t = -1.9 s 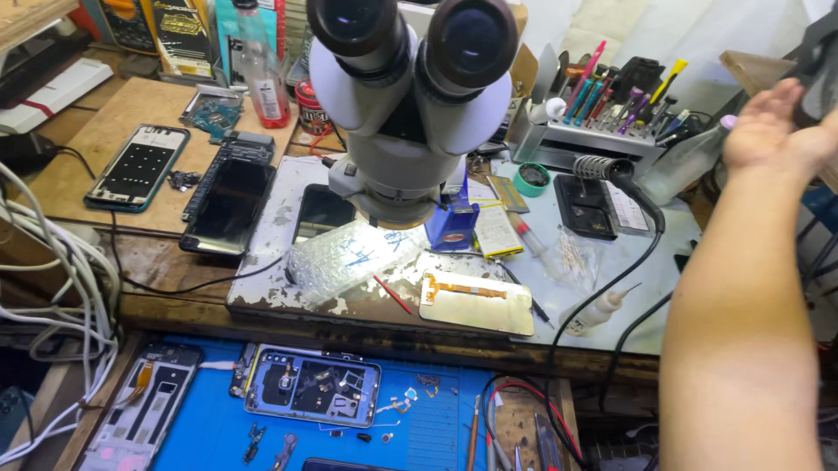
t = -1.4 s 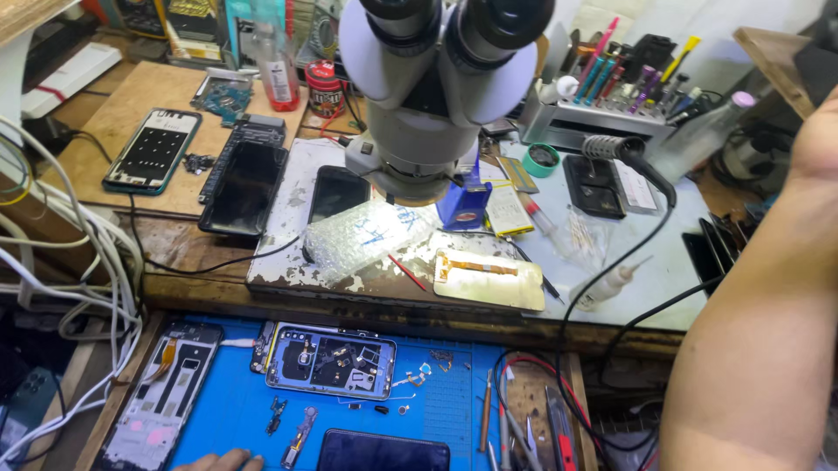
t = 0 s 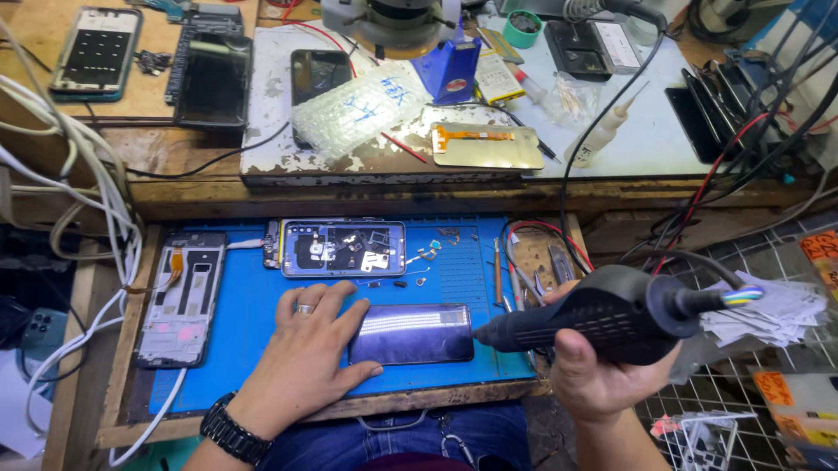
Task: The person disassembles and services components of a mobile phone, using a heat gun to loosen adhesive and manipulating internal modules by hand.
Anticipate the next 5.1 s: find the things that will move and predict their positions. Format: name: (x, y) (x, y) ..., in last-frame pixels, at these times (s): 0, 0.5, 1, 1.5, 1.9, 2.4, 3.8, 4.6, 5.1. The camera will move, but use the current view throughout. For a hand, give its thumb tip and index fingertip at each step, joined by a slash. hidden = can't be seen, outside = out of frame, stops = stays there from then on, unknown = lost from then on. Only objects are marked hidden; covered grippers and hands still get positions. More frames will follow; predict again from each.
black heat gun: (605, 315) (576, 316) (535, 350) (416, 368) (380, 354) (359, 293) (471, 256) (509, 254) (413, 255)
left hand: (379, 369)/(368, 299) (370, 345)/(351, 291) (268, 269)/(254, 290) (269, 272)/(249, 300) (267, 273)/(248, 301) (267, 273)/(247, 303) (274, 272)/(254, 301) stops
right hand: (567, 337)/(627, 289) (535, 334)/(596, 294) (487, 376)/(524, 328) (376, 407)/(391, 345) (346, 398)/(367, 334) (331, 329)/(375, 267) (434, 283)/(494, 230) (477, 278)/(534, 237) (383, 282)/(442, 226)

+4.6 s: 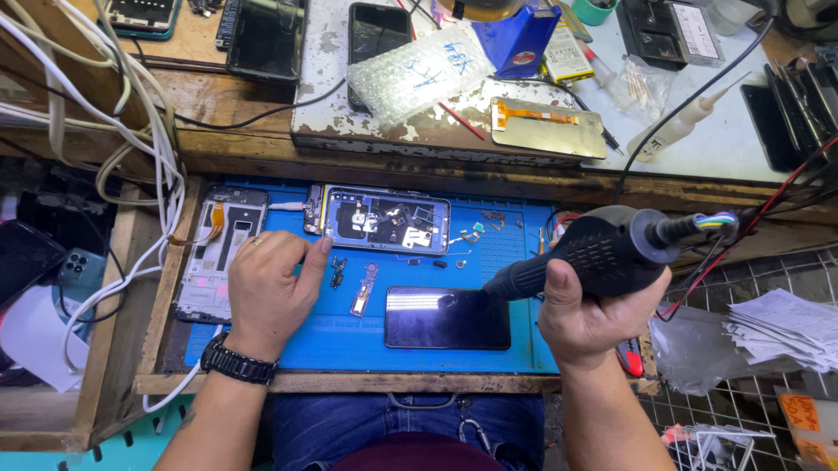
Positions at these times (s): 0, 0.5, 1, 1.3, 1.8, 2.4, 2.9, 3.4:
black heat gun: (598, 254) (498, 242) (454, 245) (454, 249) (450, 284) (444, 313) (446, 256) (441, 266)
left hand: (329, 240)/(306, 267) (326, 241)/(302, 269) (329, 253)/(319, 257) (353, 298)/(371, 276) (341, 290)/(360, 265) (341, 270)/(341, 254) stops
right hand: (554, 274)/(618, 238) (453, 266)/(522, 213) (404, 276)/(462, 218) (405, 283)/(462, 223) (406, 323)/(462, 253) (400, 351)/(464, 276) (396, 290)/(462, 228) (395, 305)/(465, 237)

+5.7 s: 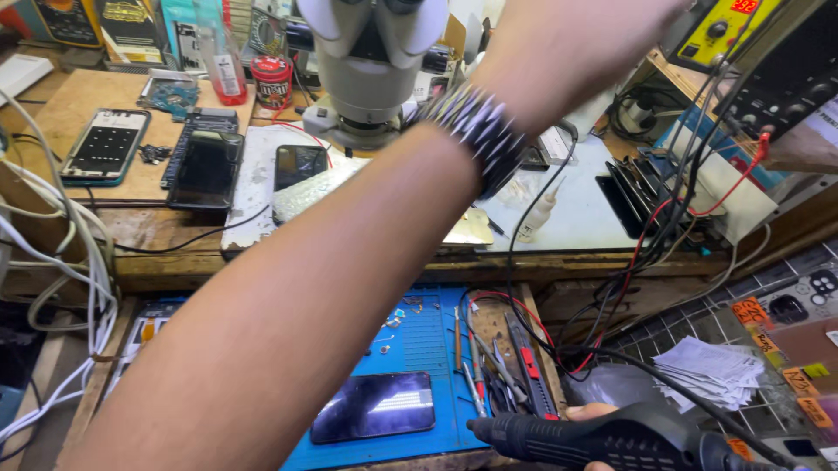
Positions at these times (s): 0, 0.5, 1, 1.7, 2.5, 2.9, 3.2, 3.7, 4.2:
black heat gun: (622, 442) (636, 469) (597, 442) (482, 353) (439, 402) (390, 407) (437, 393) (369, 404) (344, 382)
right hand: (600, 415)/(603, 369) (651, 443)/(598, 412) (542, 415)/(505, 410) (439, 372)/(517, 333) (383, 416)/(429, 383) (340, 445)/(370, 386) (387, 409)/(429, 375) (323, 446)/(357, 384) (305, 422)/(348, 355)

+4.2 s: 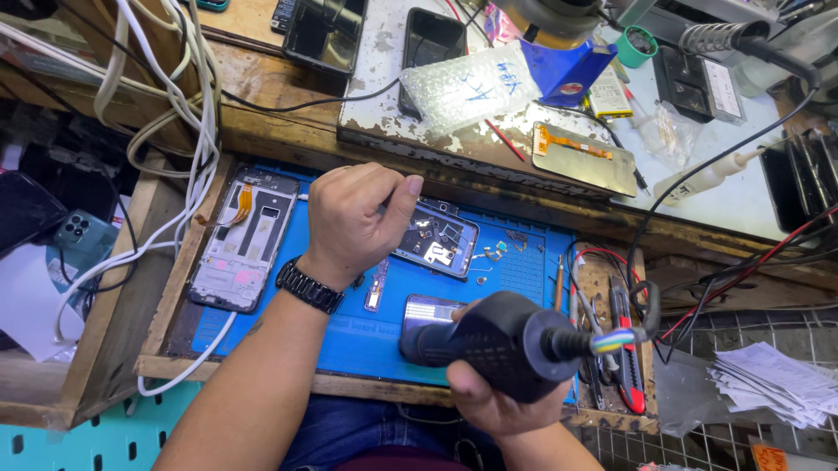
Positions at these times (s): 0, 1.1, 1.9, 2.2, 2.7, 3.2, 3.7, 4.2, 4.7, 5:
black heat gun: (495, 345) (594, 278) (541, 270) (521, 273) (519, 264) (496, 303) (515, 261) (577, 278) (652, 297) (635, 293)
right hand: (447, 382)/(497, 312) (547, 296)/(620, 257) (496, 290)/(571, 242) (470, 295)/(542, 243) (468, 289)/(539, 237) (448, 339)/(510, 268) (463, 287)/(534, 237) (526, 294)/(598, 259) (602, 311)/(672, 284) (589, 308)/(655, 281)

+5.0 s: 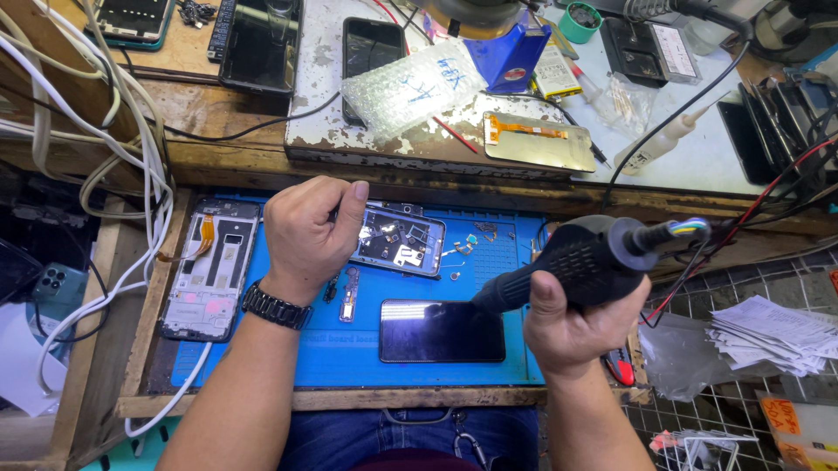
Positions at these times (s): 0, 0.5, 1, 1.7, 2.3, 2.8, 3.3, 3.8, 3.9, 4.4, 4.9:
black heat gun: (581, 263) (466, 253) (528, 261) (541, 257) (452, 272) (451, 302) (453, 312) (449, 262) (443, 281) (488, 323) (609, 338)
right hand: (537, 284)/(601, 249) (416, 284)/(481, 230) (481, 284)/(555, 234) (494, 278)/(565, 233) (405, 306)/(471, 242) (403, 342)/(463, 272) (404, 360)/(459, 286) (398, 302)/(460, 236) (398, 321)/(459, 253) (444, 365)/(499, 291) (561, 352)/(617, 307)

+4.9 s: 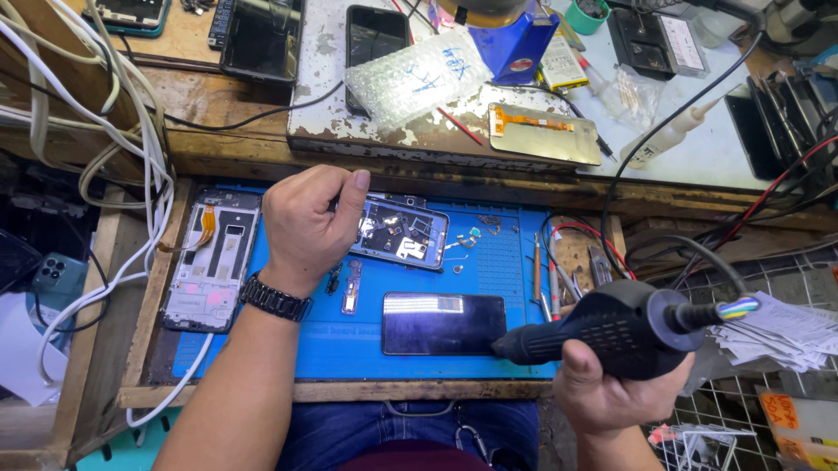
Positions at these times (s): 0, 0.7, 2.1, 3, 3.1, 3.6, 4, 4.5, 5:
black heat gun: (618, 331) (635, 294) (632, 276) (507, 246) (530, 249) (614, 259) (561, 254) (480, 249) (603, 259)
left hand: (364, 167)/(351, 192) (365, 168)/(353, 191) (365, 168)/(353, 191) (363, 166)/(350, 191) (363, 166)/(350, 191) (366, 169)/(353, 192) (364, 168)/(352, 191) (356, 165)/(346, 188) (347, 158)/(338, 185)
right hand: (569, 345)/(625, 301) (593, 308)/(666, 271) (589, 292)/(665, 256) (458, 276)/(527, 222) (481, 276)/(554, 222) (569, 275)/(639, 242) (511, 278)/(583, 232) (428, 282)/(493, 222) (554, 281)/(618, 248)

